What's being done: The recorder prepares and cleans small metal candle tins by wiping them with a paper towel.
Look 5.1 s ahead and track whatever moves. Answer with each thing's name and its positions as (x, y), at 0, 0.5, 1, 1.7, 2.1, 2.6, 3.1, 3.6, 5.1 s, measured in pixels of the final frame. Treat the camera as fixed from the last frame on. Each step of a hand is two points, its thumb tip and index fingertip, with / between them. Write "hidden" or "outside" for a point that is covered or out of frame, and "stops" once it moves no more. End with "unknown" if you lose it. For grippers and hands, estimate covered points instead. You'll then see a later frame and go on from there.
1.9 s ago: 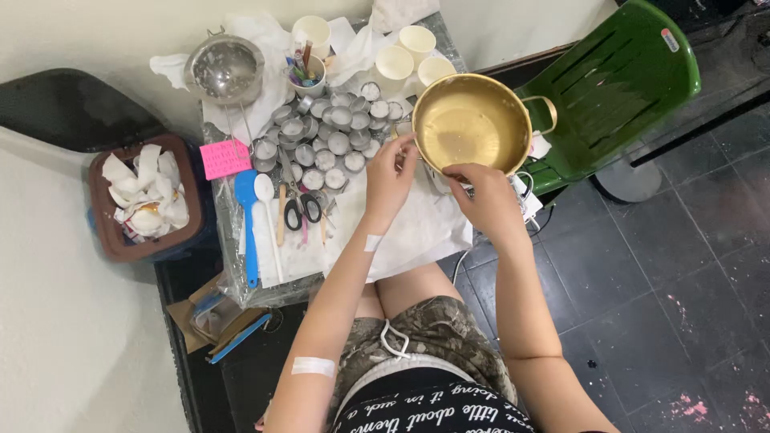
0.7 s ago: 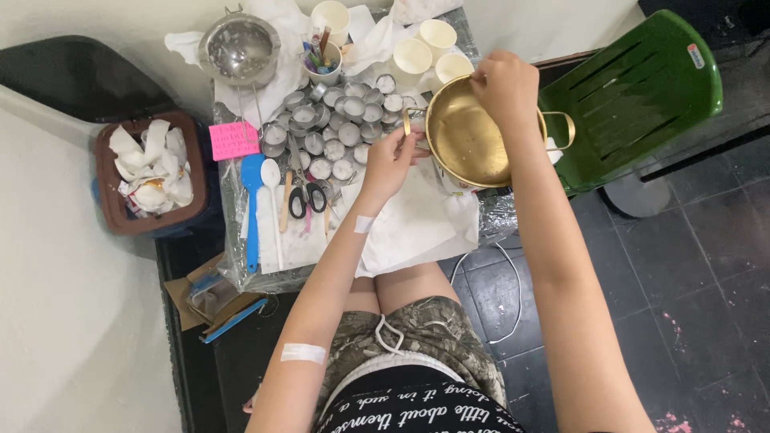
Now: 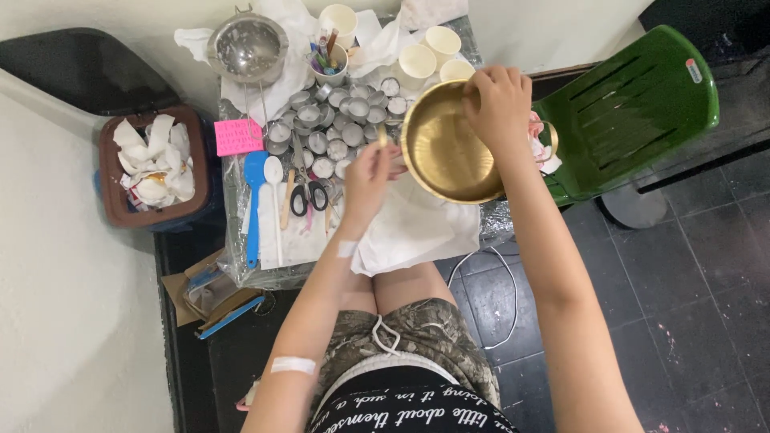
gold two-handled pot: (461, 142) (390, 237) (378, 207) (385, 209) stops
left hand: (387, 151)/(394, 144) (313, 240)/(323, 239) (310, 231)/(316, 224) (361, 246)/(344, 219) (389, 266)/(390, 258) (383, 265)/(377, 266) (362, 257)/(361, 244) (366, 254)/(365, 242) (329, 240)/(330, 235)
right hand: (471, 90)/(474, 88) (439, 207)/(430, 193) (432, 220)/(434, 195) (419, 252)/(419, 244) (419, 252)/(422, 247) (466, 220)/(474, 227) (504, 202)/(523, 194) (509, 199)/(522, 198) (510, 194)/(536, 182)

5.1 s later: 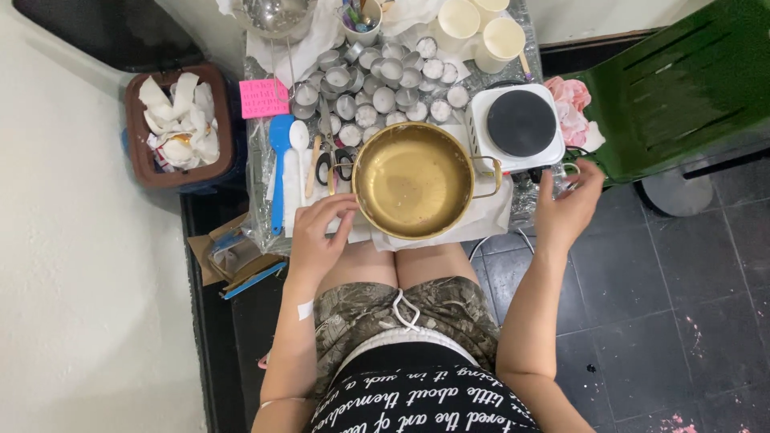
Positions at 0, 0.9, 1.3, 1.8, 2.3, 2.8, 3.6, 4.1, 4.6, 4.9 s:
small metal candle tin: hidden (404, 141) (411, 174) (409, 184) (415, 195) (401, 192) (408, 198) (381, 183) (366, 148) (360, 151)
white paper towel: (414, 11) (414, 11) (414, 11) (414, 11) (414, 11) (414, 11) (414, 11) (414, 11) (416, 30) outside
left hand: (352, 213)/(354, 208) (380, 184)/(361, 153) (421, 190)/(403, 157) (418, 197)/(399, 175) (421, 208)/(408, 191) (395, 199)/(399, 174) (402, 209)/(393, 199) (373, 182)/(374, 163) (362, 151)/(362, 133) (355, 151)/(357, 137)
right hand: (545, 174)/(577, 162) (412, 137)/(413, 127) (430, 159)/(418, 160) (418, 191)/(426, 169) (425, 187)/(423, 188) (410, 203)/(414, 188) (424, 195)/(425, 186) (448, 147)/(429, 142) (416, 51)/(413, 52) outside

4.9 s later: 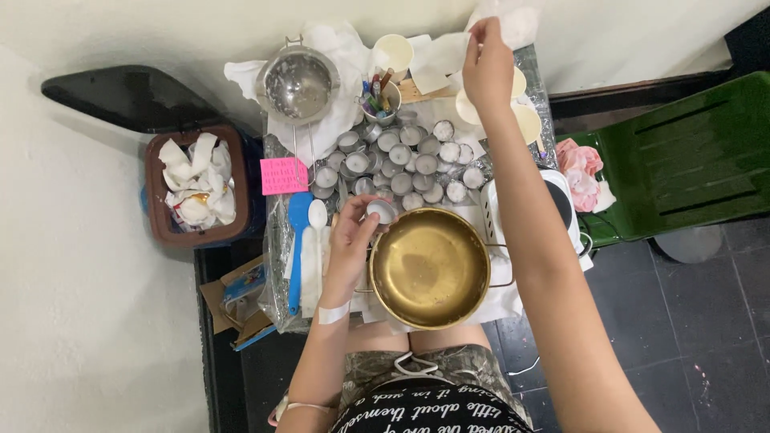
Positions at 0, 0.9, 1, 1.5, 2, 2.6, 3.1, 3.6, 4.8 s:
small metal candle tin: (380, 213) (426, 250) (434, 251) (432, 251) (436, 263) (427, 270) (435, 275) (458, 273) (480, 235)
white paper towel: (450, 53) (446, 245) (450, 253) (474, 252) (469, 262) (486, 257) (485, 309) (491, 285) (514, 243)
left hand: (376, 214)/(377, 198) (427, 257)/(417, 243) (439, 253)/(427, 241) (417, 257)/(413, 228) (415, 262)/(423, 239) (399, 261)/(419, 238) (413, 277)/(419, 237) (455, 278)/(434, 243) (480, 238)/(482, 207)
right hand: (472, 37)/(476, 32) (471, 209)/(439, 196) (466, 232)/(443, 215) (474, 241)/(478, 221) (473, 236)/(489, 216) (504, 248)/(497, 233) (447, 286)/(459, 257) (497, 264)/(489, 248) (511, 245)/(514, 216)

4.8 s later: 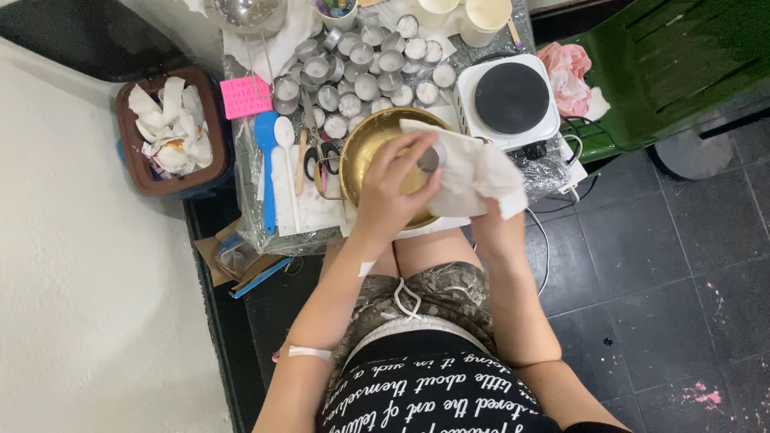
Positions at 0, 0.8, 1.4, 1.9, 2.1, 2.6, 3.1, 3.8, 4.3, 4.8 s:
small metal candle tin: (427, 159) (517, 96) (529, 91) stops
white paper towel: (472, 172) (639, 152) (406, 195) (410, 209) (404, 206) (380, 194) (424, 19) outside outside outside
left hand: (438, 171)/(434, 135) (504, 123)/(509, 55) (377, 188)/(381, 179) (378, 211)/(378, 196) (404, 215)/(399, 195) (393, 198)/(392, 182) (370, 163)/(361, 133) (312, 13)/(312, 13) (327, 2)/(326, 7) (325, 20)/(320, 21)
right hand: (478, 183)/(481, 153) (644, 194)/(660, 174) (444, 188)/(440, 164) (435, 202)/(422, 175) (412, 224)/(401, 174) (403, 183)/(399, 166) (446, 15)/outside outside outside outside

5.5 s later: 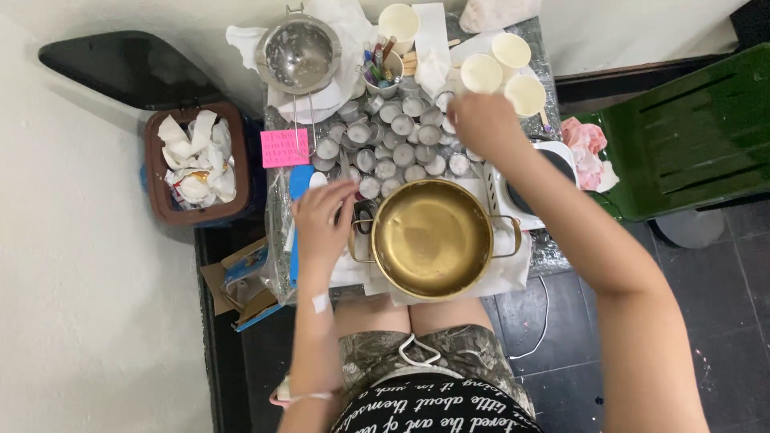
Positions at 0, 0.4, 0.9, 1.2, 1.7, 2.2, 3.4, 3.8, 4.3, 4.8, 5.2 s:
small metal candle tin: (458, 162) (458, 162) (441, 163) (429, 212) (435, 248) (438, 261) (438, 250) (440, 251) (432, 248) stops
left hand: (356, 201)/(358, 191) (356, 218)/(358, 208) (384, 232)/(385, 219) (422, 240)/(415, 204) (429, 265)/(424, 229) (439, 280)/(433, 248) (441, 263)/(433, 250) (441, 263)/(436, 251) (433, 257)/(425, 242) (431, 260)/(417, 241) (421, 260)/(414, 240)
right hand: (458, 120)/(458, 119) (461, 171)/(461, 152) (448, 175)/(445, 147) (434, 233)/(430, 198) (448, 278)/(454, 230) (448, 275)/(454, 264) (458, 247)/(458, 240) (452, 252)/(454, 246) (451, 252)/(452, 243) (443, 256)/(447, 251) (428, 268)/(434, 231)

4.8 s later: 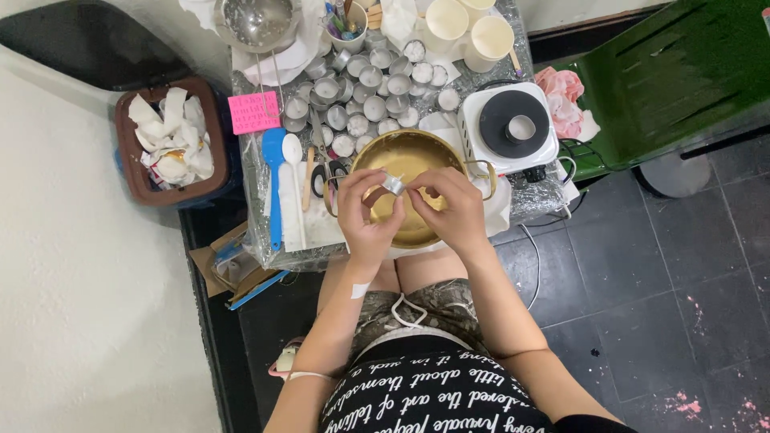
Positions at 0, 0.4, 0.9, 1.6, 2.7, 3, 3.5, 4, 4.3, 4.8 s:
small metal candle tin: (392, 185) (396, 185) (410, 189) (396, 186) (396, 187) (398, 190) (405, 196) (392, 185) (394, 192) (394, 196)
left hand: (401, 197)/(383, 177) (391, 199)/(382, 178) (391, 194)/(394, 175) (390, 195)/(395, 167) (403, 205)/(396, 170) (405, 205)/(398, 174) (405, 203)/(402, 182) (392, 194)/(391, 163) (389, 193)/(395, 170) (394, 198)/(404, 187)
right hand: (411, 192)/(414, 185) (399, 207)/(403, 170) (409, 201)/(417, 174) (415, 195)/(415, 175) (413, 203)/(418, 198) (411, 201)/(430, 175) (412, 204)/(419, 189) (418, 189)/(418, 177) (406, 187)/(403, 174) (404, 196)/(408, 184)

